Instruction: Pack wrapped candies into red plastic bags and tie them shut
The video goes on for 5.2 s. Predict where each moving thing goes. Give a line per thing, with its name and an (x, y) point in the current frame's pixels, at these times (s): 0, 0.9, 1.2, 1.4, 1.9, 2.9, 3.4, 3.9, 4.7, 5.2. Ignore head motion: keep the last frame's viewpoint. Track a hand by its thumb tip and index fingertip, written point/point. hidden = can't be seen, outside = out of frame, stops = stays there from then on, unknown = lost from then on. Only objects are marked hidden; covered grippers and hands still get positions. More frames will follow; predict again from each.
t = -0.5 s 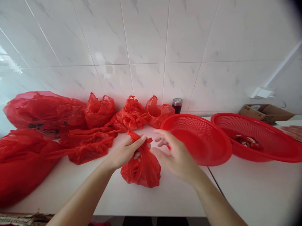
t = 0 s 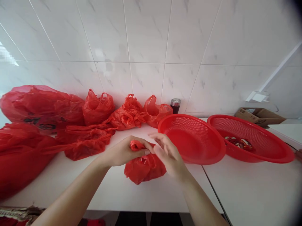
red plastic bag: (144, 164) (132, 179) (137, 177) (139, 176) (140, 172) (133, 170) (89, 159) (87, 160) (91, 155) (84, 153)
left hand: (149, 150)/(151, 156) (110, 169)/(117, 173) (119, 165)/(121, 170) (124, 163)/(124, 169) (125, 161)/(125, 164) (136, 165)/(137, 158) (90, 153)/(94, 150) (84, 158)/(85, 153) (88, 151)/(92, 145) (89, 172)/(84, 172)
right hand: (153, 149)/(149, 144) (148, 158)/(148, 164) (144, 155)/(148, 159) (146, 154)/(150, 158) (150, 153)/(152, 156) (153, 150)/(153, 151) (152, 153)/(152, 153) (152, 153)/(152, 153) stops

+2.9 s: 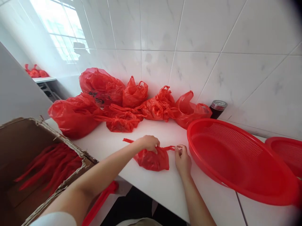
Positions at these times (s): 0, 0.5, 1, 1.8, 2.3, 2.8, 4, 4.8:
red plastic bag: (152, 157) (120, 133) (118, 134) (122, 131) (118, 128) stops
left hand: (157, 154)/(159, 149) (123, 129)/(126, 127) (118, 131)/(119, 128) (121, 126)/(124, 122) (119, 143)/(116, 142) (158, 148)/(156, 145) (164, 154)/(166, 154) (174, 138)/(174, 136)
right hand: (177, 148)/(176, 149) (174, 150)/(174, 150) (174, 150)/(174, 150) (174, 150)/(173, 152) (173, 150)/(173, 152) (171, 155)/(167, 156) (184, 179)/(180, 173) (193, 107)/(188, 110)

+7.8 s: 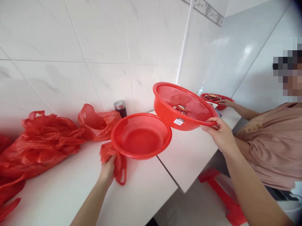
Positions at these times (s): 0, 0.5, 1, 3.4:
red plastic bag: (114, 160) hidden hidden outside
red plastic colander basket: (142, 135) (172, 123) stops
red plastic colander basket: (184, 108) (106, 172) (144, 141) (146, 138)
wrapped candies with white label: hidden (105, 164) (105, 164) (136, 131)
right hand: (200, 125)/(205, 121) (170, 174)/(173, 162) (158, 169)/(162, 152) (133, 129)/(131, 132)

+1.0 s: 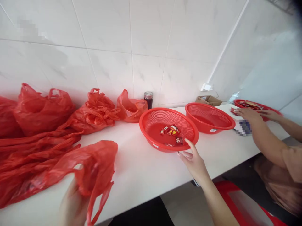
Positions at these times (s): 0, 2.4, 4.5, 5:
wrapped candies with white label: (165, 131) (163, 119) hidden hidden
handful of red and gold wrapped candies: (175, 132) (175, 132) (175, 140) (175, 141)
right hand: (181, 154)/(186, 143) (161, 116)/(158, 118) (172, 139)/(171, 133) (172, 136)/(172, 134)

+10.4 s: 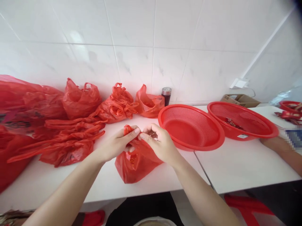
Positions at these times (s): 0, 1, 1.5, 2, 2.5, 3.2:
red plastic bag: (137, 160) (140, 164) (141, 164) (143, 158) (142, 156) (146, 160)
left hand: (140, 130)/(137, 142) (121, 153)/(123, 159) (125, 151)/(127, 156) (128, 147)/(128, 150) (122, 150)/(123, 152) (143, 152)/(146, 148)
right hand: (144, 136)/(145, 136) (160, 146)/(162, 153) (155, 146)/(154, 150) (159, 147)/(161, 149) (163, 147)/(163, 149) (165, 143)/(163, 147)

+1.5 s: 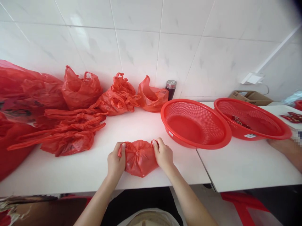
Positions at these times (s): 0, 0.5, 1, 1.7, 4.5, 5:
red plastic bag: (140, 158) (143, 152) (142, 150) (146, 154) (76, 149) hidden
left hand: (124, 145)/(126, 149) (128, 141)/(128, 144) (122, 143)/(122, 145) (143, 147)/(146, 143) unknown
right hand: (156, 141)/(155, 145) (159, 142)/(161, 145) (163, 142)/(163, 144) (166, 139)/(164, 143) unknown

